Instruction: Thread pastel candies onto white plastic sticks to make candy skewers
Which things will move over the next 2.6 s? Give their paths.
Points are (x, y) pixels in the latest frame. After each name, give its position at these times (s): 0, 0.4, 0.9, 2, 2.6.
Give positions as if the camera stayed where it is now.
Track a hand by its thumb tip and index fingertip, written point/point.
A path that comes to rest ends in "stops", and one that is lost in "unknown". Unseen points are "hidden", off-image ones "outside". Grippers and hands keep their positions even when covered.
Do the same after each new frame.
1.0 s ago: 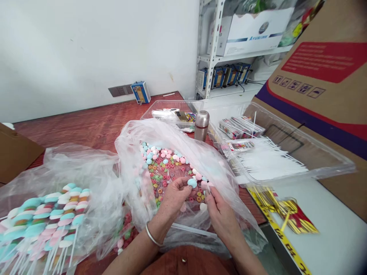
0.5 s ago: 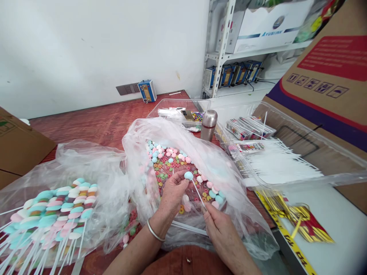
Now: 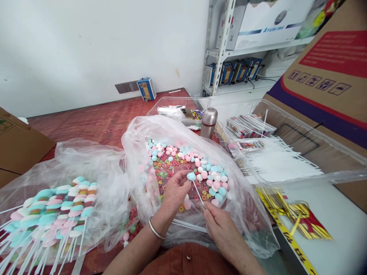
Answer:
candy skewer with blue and pink marshmallows: (198, 193) (199, 191) (197, 186) (186, 197) (190, 195)
right hand: (202, 206)/(201, 218) (201, 203)/(202, 215) (204, 194)/(201, 198) (195, 205)/(192, 208) (197, 202)/(195, 210)

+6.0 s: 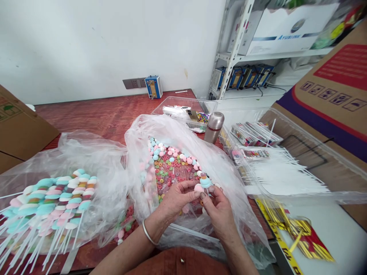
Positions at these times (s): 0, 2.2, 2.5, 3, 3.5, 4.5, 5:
candy skewer with blue and pink marshmallows: hidden (198, 184) (193, 188) (192, 190) (187, 188) (191, 187) (193, 186)
left hand: (201, 192)/(201, 184) (174, 184)/(180, 172) (151, 174)/(156, 173) (157, 164)/(161, 164) (181, 173)/(179, 173) (183, 177)/(186, 175) (154, 165)/(156, 168)

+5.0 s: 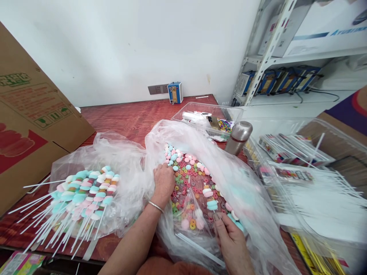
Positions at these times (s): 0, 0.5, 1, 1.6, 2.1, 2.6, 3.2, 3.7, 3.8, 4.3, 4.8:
candy skewer with blue and pink marshmallows: (210, 200) (204, 201) (206, 200) (213, 207) (257, 206) (235, 200) (212, 195) (212, 194) (213, 200) (210, 210) (208, 210)
left hand: (170, 170)/(172, 173) (196, 181)/(193, 181) (201, 182)/(204, 186) (211, 189)/(218, 197) (237, 224)/(248, 221) (224, 212)/(225, 205) (210, 201)/(214, 201) (211, 205)/(210, 200) (207, 199)/(205, 195) (200, 194)/(200, 187) (200, 197)/(202, 189)
right hand: (214, 215)/(211, 223) (211, 219)/(208, 227) (217, 223)/(211, 209) (220, 220)/(211, 212) (260, 225)/(252, 220) unknown

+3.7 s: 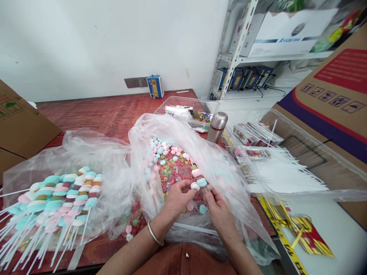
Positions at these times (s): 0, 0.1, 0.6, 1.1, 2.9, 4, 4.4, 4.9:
candy skewer with blue and pink marshmallows: (200, 179) (200, 184) (198, 193) (197, 193) hidden (99, 193) stops
candy skewer with one pink marshmallow: hidden hidden hidden hidden hidden (191, 210) (249, 189) (226, 205)
left hand: (199, 188)/(198, 185) (195, 184)/(193, 181) (188, 181)/(188, 175) (189, 183)/(191, 176) (88, 172)/(79, 156) (186, 206)/(188, 203) (182, 211)/(185, 214) (196, 204)/(197, 206)
right hand: (206, 190)/(201, 189) (208, 196)/(203, 195) (208, 207)/(207, 215) (204, 210)/(201, 216) (175, 191)/(170, 193) (197, 215)/(196, 221) (242, 187)/(239, 188) (224, 206)/(220, 206)

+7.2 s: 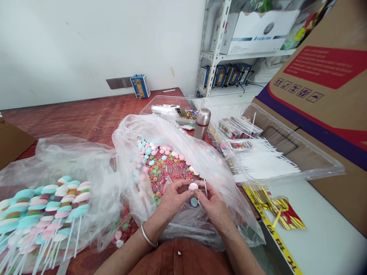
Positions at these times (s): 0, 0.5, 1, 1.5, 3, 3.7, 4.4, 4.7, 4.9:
candy skewer with one pink marshmallow: (205, 188) (188, 189) (188, 189) (189, 187) (174, 190) (174, 187) (184, 193) (198, 184) (198, 187)
left hand: (197, 191)/(194, 183) (184, 178)/(178, 174) (185, 184)/(184, 178) (186, 192)/(193, 188) (158, 181)/(160, 179) (167, 186)/(172, 186) (166, 198)/(165, 201) (167, 193)/(169, 194) (171, 190)/(173, 192)
right hand: (196, 187)/(192, 181) (193, 200)/(189, 207) (191, 197)/(187, 209) (192, 191)/(185, 192) (183, 194)/(182, 200) (183, 192)/(182, 199) (191, 199)/(190, 208) (204, 195)/(200, 198) (205, 199)/(201, 198)

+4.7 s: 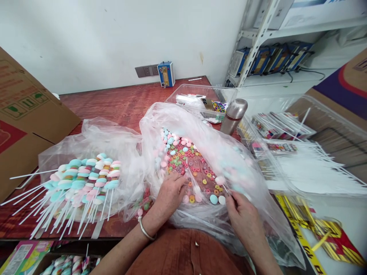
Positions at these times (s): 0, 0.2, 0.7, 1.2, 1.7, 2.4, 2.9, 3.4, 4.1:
candy skewer with one pink marshmallow: (221, 182) (220, 186) (203, 190) (200, 187) (203, 178) (219, 161) (238, 169) (231, 176) (230, 149)
translucent plastic bag of loose candies: (192, 161) (192, 161) (192, 161) (192, 161) (192, 161) hidden hidden (205, 157) (205, 166)
left hand: (186, 184)/(188, 186) (191, 182)/(192, 185) (199, 179)/(194, 181) (197, 174)/(197, 171) (201, 169)/(210, 173) unknown
right hand: (227, 195)/(222, 197) (228, 199)/(222, 197) (213, 202)/(210, 210) (211, 202)/(202, 197) (207, 182)/(199, 185) (225, 169)/(217, 168) (241, 180)/(235, 166) (237, 176)/(222, 169) (236, 154)/(227, 157)

